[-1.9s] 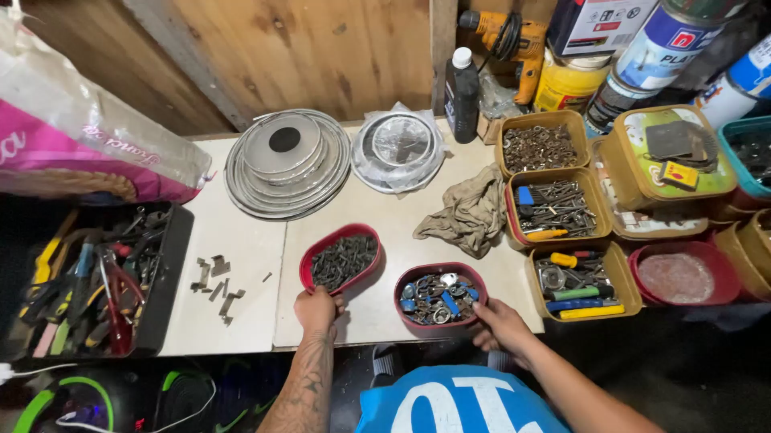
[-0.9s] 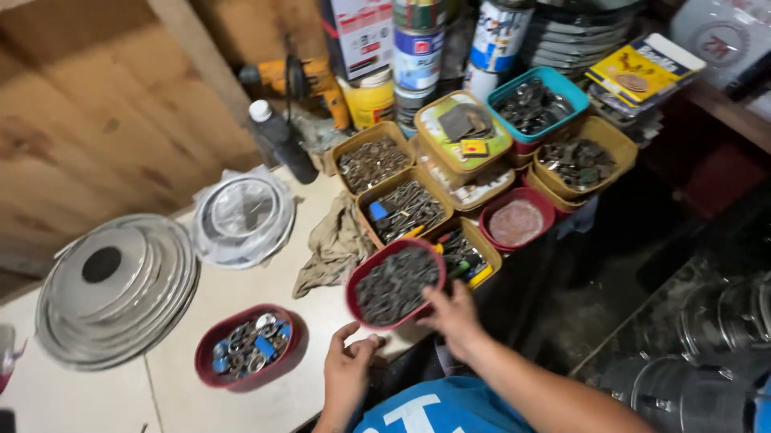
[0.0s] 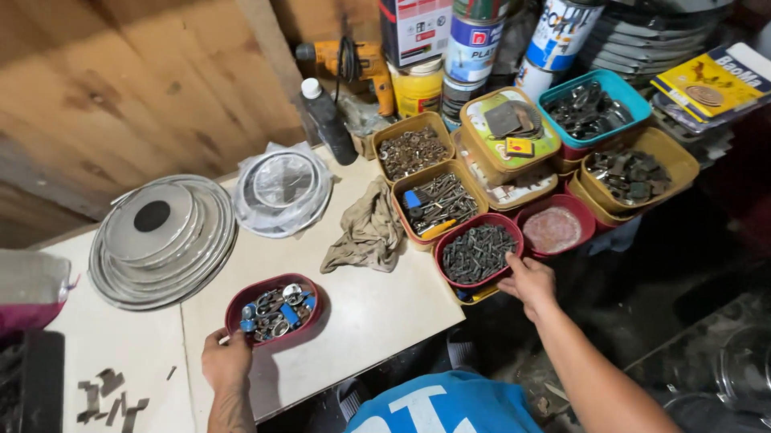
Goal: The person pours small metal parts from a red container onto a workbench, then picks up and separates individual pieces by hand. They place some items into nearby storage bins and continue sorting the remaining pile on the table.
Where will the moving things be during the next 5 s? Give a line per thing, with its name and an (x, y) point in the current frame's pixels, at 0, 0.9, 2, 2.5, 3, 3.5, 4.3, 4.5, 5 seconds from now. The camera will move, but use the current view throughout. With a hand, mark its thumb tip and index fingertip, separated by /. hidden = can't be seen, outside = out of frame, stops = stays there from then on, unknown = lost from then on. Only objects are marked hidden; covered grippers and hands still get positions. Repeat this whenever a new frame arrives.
red oval container of dark screws: (479, 250) (480, 252) (480, 252) (485, 252) (557, 226) (543, 229) stops
red oval container for mixed parts: (273, 309) (271, 337) (205, 329) (213, 333) (206, 339) (177, 353) (176, 363) (181, 362) (147, 376)
pile of small blue and silver metal parts: (277, 312) (298, 330) (220, 339) (219, 330) (248, 329) (271, 318) (278, 315) stops
left hand: (238, 330)/(230, 333) (272, 362)/(268, 366) (228, 368)/(225, 380) (237, 353)/(196, 372) (245, 362)/(203, 372) (253, 360)/(200, 361) (250, 371)/(211, 356) (252, 372)/(218, 351) (227, 380)/(204, 354)
right hand: (509, 253)/(509, 261) (498, 260)/(500, 250) (484, 273)/(498, 289) (494, 275)/(490, 292) (568, 242)/(559, 260) (569, 236)/(562, 259) (529, 259)/(536, 282) (520, 261)/(525, 277) (514, 258)/(519, 274)

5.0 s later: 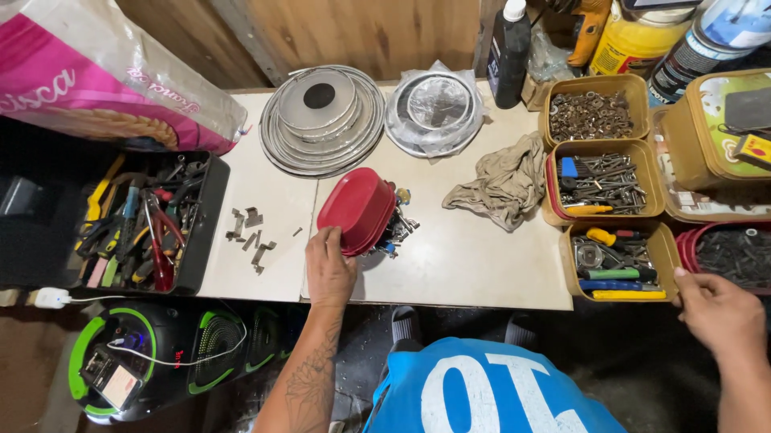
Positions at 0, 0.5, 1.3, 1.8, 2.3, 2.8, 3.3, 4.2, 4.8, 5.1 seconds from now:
red oval container for mixed parts: (357, 212) (315, 204) (265, 266) (209, 321) (203, 323) (205, 324) (221, 323) (203, 325) (373, 291) (445, 271)
left hand: (344, 258)/(337, 228) (330, 245)/(287, 234) (285, 306)/(243, 306) (230, 368)/(206, 351) (232, 360)/(185, 348) (232, 362)/(188, 350) (245, 365)/(201, 343) (231, 364)/(189, 358) (363, 329)/(341, 309) (422, 307)/(408, 287)
right hand: (680, 271)/(675, 291) (672, 259)/(672, 274) (624, 222)/(627, 234) (596, 209)/(602, 225) (602, 208)/(606, 221) (593, 205)/(599, 219) (596, 202)/(604, 218) (603, 205)/(611, 219) (489, 255)/(487, 246) (488, 240)/(492, 229)

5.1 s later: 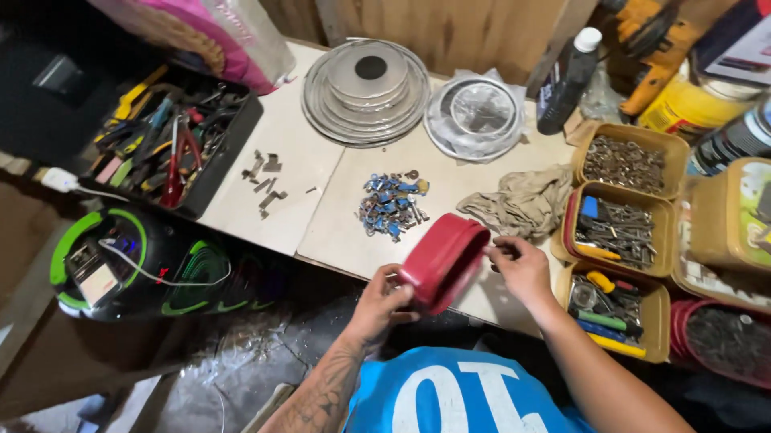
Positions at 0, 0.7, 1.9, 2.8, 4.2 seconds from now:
red oval container for mixed parts: (443, 263) (459, 259) (447, 255) (479, 279) (487, 268)
left hand: (412, 290)/(403, 269) (430, 257)/(451, 272) (403, 218)/(425, 253) (454, 246)/(442, 263) (404, 177)/(401, 157)
right hand: (491, 249)/(497, 239) (444, 291)/(448, 290) (509, 295)/(523, 272) (524, 282)/(522, 288) (520, 298)/(521, 300)

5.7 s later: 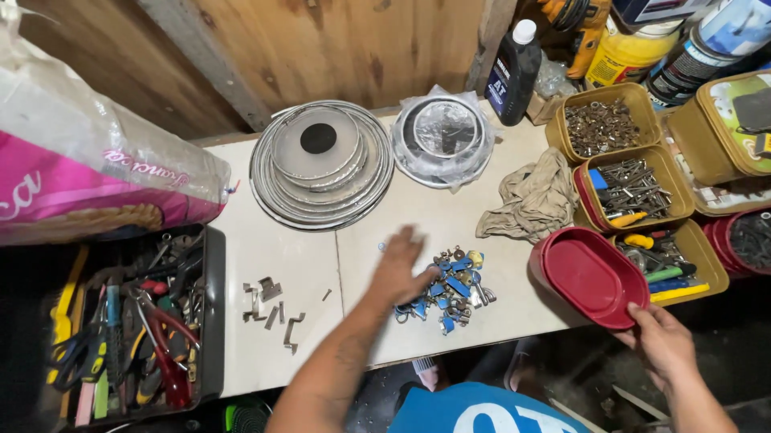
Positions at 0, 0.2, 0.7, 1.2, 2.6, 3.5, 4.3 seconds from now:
red oval container of dark screws: (749, 241) (749, 241) (749, 241) (749, 241) (749, 241) (750, 235) outside
red oval container for mixed parts: (592, 277) (599, 280) (607, 289) (601, 287) outside outside outside
pile of small blue and silver metal parts: (448, 290) (442, 291) (461, 289) (470, 294) (424, 291) stops
crumpled beige rag: (534, 200) (534, 200) (534, 200) (534, 200) (533, 197) (558, 194) (558, 194)
left hand: (439, 269)/(424, 234) (407, 275)/(389, 241) (460, 297)/(441, 254) (488, 295)/(476, 251) (553, 239)/(546, 211) (725, 238)/(692, 232) (762, 193)/(752, 198)
right hand: (631, 303)/(631, 305) (640, 309)/(638, 310) (647, 319)/(648, 321) (644, 314)/(642, 312) outside outside outside

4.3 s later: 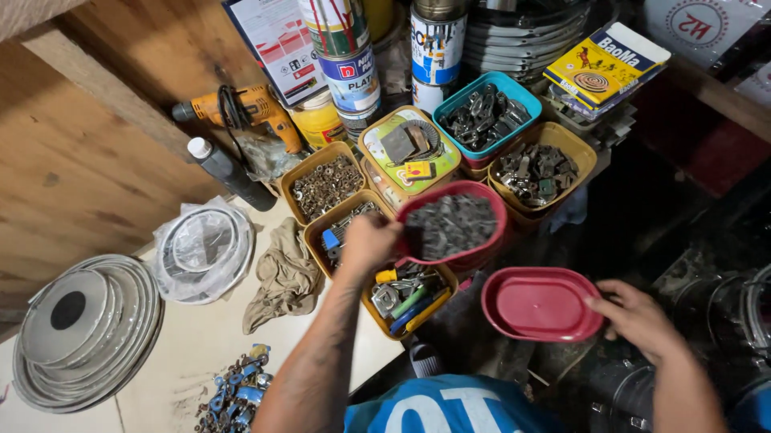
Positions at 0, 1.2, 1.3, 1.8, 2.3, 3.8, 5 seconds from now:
red oval container of dark screws: (451, 224) (407, 290) (408, 287) (407, 289) (371, 262) (469, 222) (478, 236)
red container with whitish residue: hidden (477, 233) (477, 233) (476, 233) (487, 244) hidden hidden
left hand: (397, 229)/(399, 232) (358, 296)/(356, 293) (355, 289)/(356, 287) (368, 307)/(364, 301) (334, 292)/(334, 290) (449, 260)/(448, 264) (351, 355)/(349, 351)
right hand: (589, 299)/(590, 288) (456, 257)/(451, 255) (456, 255)/(453, 253) (475, 251)/(484, 258) (503, 260)/(508, 262) (501, 260)/(514, 251) (496, 260)/(483, 261)

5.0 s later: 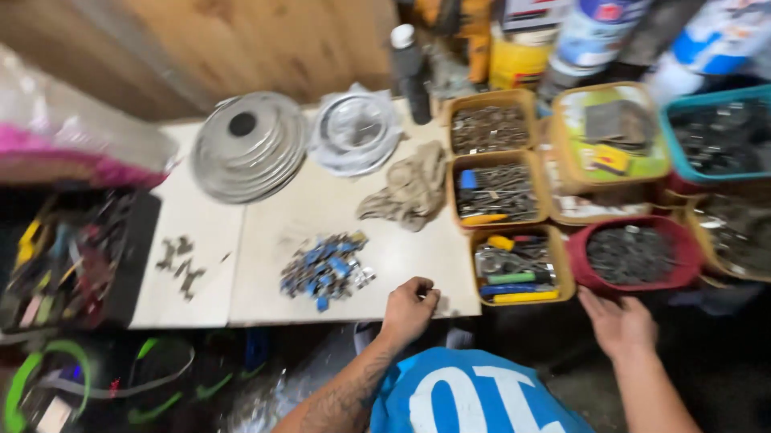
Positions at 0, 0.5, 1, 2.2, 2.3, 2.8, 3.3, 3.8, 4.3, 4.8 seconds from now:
pile of small blue and silver metal parts: (325, 268) (325, 268) (325, 268) (303, 264) (306, 264) (315, 269) stops
blue-headed metal part: hidden hidden (353, 269) (368, 268) (381, 271) (403, 274) hidden hidden hidden hidden
left hand: (436, 292)/(433, 287) (354, 318)/(351, 316) (335, 307)/(330, 308) (357, 278)/(358, 261) (361, 272)/(362, 265) (357, 240)/(357, 221) (352, 255)/(358, 241) (365, 240)/(362, 237) (334, 242)/(331, 240) (269, 297)/(271, 292)
right hand: (618, 295)/(599, 287) (625, 301)/(616, 295) (438, 313)/(446, 326) (384, 273)/(386, 266) (393, 273)/(396, 268) (415, 286)/(415, 277) (373, 244)/(374, 237) (368, 243)/(370, 227) (360, 254)/(359, 229) (370, 257)/(378, 244)

